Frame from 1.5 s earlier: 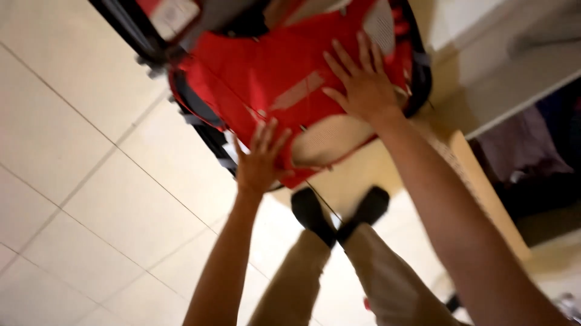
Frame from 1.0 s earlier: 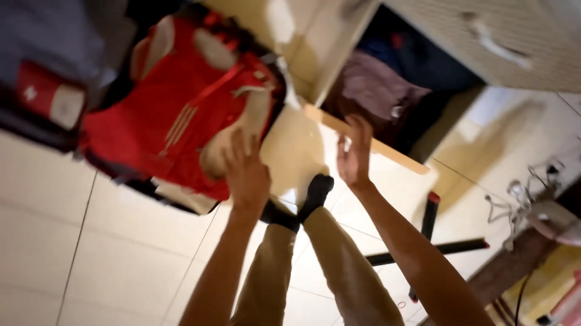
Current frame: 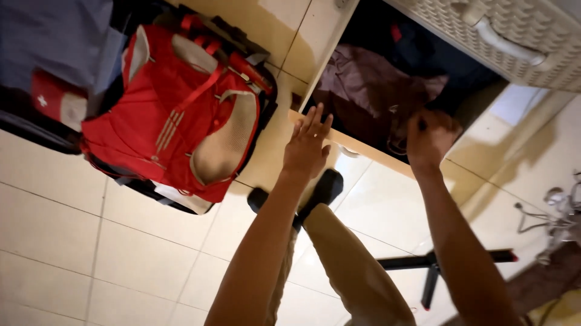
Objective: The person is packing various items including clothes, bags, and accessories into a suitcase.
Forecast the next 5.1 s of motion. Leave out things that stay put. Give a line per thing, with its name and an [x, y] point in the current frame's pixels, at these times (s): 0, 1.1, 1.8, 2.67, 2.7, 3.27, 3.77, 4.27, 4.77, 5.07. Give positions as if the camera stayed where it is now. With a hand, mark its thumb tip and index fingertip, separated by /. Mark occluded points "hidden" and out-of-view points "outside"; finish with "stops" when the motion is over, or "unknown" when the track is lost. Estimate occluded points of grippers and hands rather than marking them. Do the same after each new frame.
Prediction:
mauve drawstring bag: [372, 95] [205, 181] [194, 140] [183, 133] [183, 133] [183, 133] [183, 133] [183, 133] hidden hidden
navy blue backpack: [436, 68] [436, 68] [436, 68] [386, 116] [380, 113] [397, 109] [308, 143] [181, 192] [128, 212] [118, 228]
left hand: [329, 148]/[330, 115] [167, 298]/[137, 285] [154, 213]/[126, 203] [319, 168]/[326, 143] [325, 166]/[332, 141] [338, 157]/[334, 131] [264, 174]/[265, 154] [125, 256]/[135, 241] [100, 270]/[94, 269] [125, 263]/[84, 277]
right hand: [420, 118]/[420, 123] [101, 244]/[112, 245] [181, 118]/[171, 101] [400, 153]/[420, 147] [401, 151]/[427, 148] [434, 146]/[447, 142] unknown

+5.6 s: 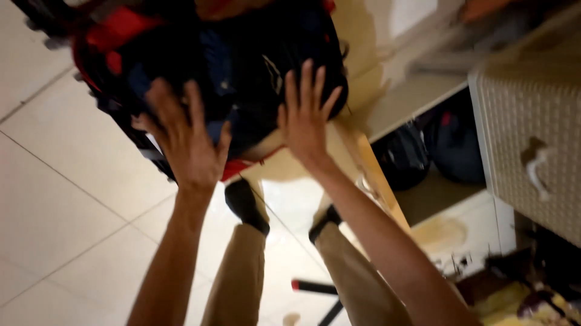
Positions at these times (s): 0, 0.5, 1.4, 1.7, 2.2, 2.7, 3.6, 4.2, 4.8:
dark Osprey waist bag: [402, 158] [402, 158] [411, 176] [427, 212] [372, 239] [236, 130] [194, 128] stops
left hand: [224, 116]/[180, 83] [269, 111]/[257, 70] [400, 245]/[430, 202] [443, 297]/[505, 225] outside/[358, 298] [147, 173]/[151, 151] [178, 176]/[99, 138] [177, 196]/[110, 151] [213, 243]/[197, 218]
right hand: [278, 105]/[290, 71] [382, 197]/[394, 184] [453, 234]/[472, 224] [453, 276]/[470, 251] [509, 231]/[441, 181] [294, 144]/[303, 92] [203, 148]/[190, 88] [228, 171]/[232, 132] [276, 239]/[262, 219]

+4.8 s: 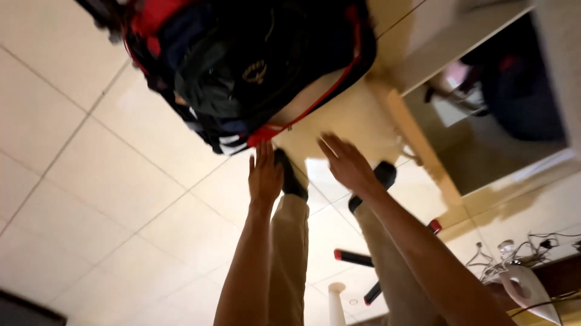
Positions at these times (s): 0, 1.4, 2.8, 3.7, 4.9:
plastic drawer with tan front: [477, 113] [477, 113] [510, 180] outside [575, 197]
left hand: [280, 165]/[268, 142] [316, 173]/[325, 162] [429, 167]/[438, 161] [515, 206]/[511, 192] outside
right hand: [332, 159]/[321, 138] [396, 189]/[411, 174] [470, 232]/[466, 206] [515, 250]/[538, 223] unknown

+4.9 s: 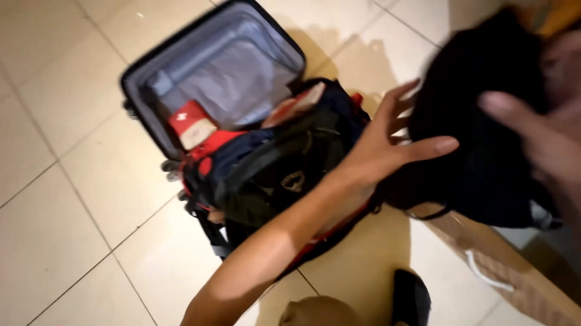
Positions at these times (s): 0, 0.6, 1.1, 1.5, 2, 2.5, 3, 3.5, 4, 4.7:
black pouch with white logo: hidden [264, 89] [280, 173] stops
small cream-colored gadget: hidden hidden hidden hidden outside outside [500, 130] [405, 129] [332, 128] [234, 130]
left hand: [444, 143]/[404, 78] [248, 122]/[216, 73] [239, 186]/[256, 169] [286, 184]/[269, 143] [308, 174]/[297, 135] [314, 175]/[302, 134] [315, 157]/[299, 134] [423, 166]/[436, 146] [292, 162]/[277, 133] [288, 168]/[268, 136]

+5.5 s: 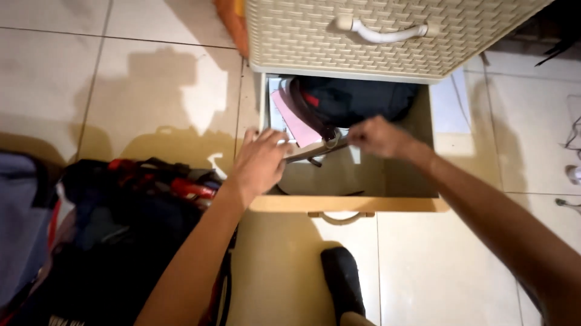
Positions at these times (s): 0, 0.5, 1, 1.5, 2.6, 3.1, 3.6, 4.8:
small black clip: [315, 163] [324, 156] [281, 166] [307, 166] [321, 181] stops
flat pink packet: [295, 120] [295, 120] [295, 120] [295, 120] [315, 110] [172, 221] outside outside
plastic drawer with tan front: [347, 145] [347, 145] [347, 145] [347, 145] [347, 145] [347, 145] [347, 145] [351, 129]
left hand: [276, 159]/[285, 149] [282, 165]/[287, 155] [283, 166]/[282, 148] [260, 150]/[264, 142] [273, 136]/[264, 115] [122, 291]/[134, 268] outside [317, 201]/[299, 171]
right hand: [351, 139]/[347, 136] [327, 162]/[325, 157] [298, 165]/[290, 170] [315, 167]/[314, 163] [335, 106]/[331, 103] [200, 188]/[186, 171] outside/[26, 311] [359, 201]/[368, 168]

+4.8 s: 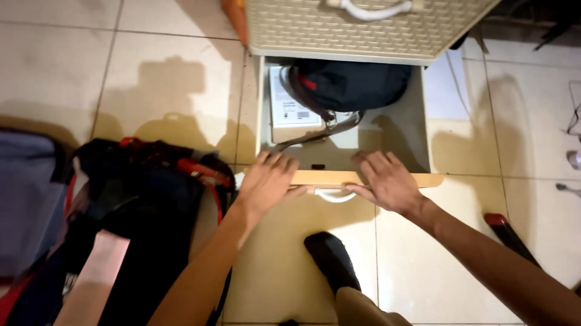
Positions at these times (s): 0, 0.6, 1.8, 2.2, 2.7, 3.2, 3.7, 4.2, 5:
plastic drawer with tan front: [343, 127] [349, 70] [335, 100] [267, 169] stops
left hand: [308, 187]/[292, 159] [316, 113]/[302, 76] [279, 151]/[305, 117] outside outside outside outside/[103, 308] [126, 322]/[90, 309] outside
right hand: [348, 188]/[357, 158] [349, 112]/[358, 87] [335, 107]/[332, 89] [195, 275]/[163, 249] [172, 320]/[142, 303] [10, 317]/[12, 306] outside outside [155, 297]/[118, 301]

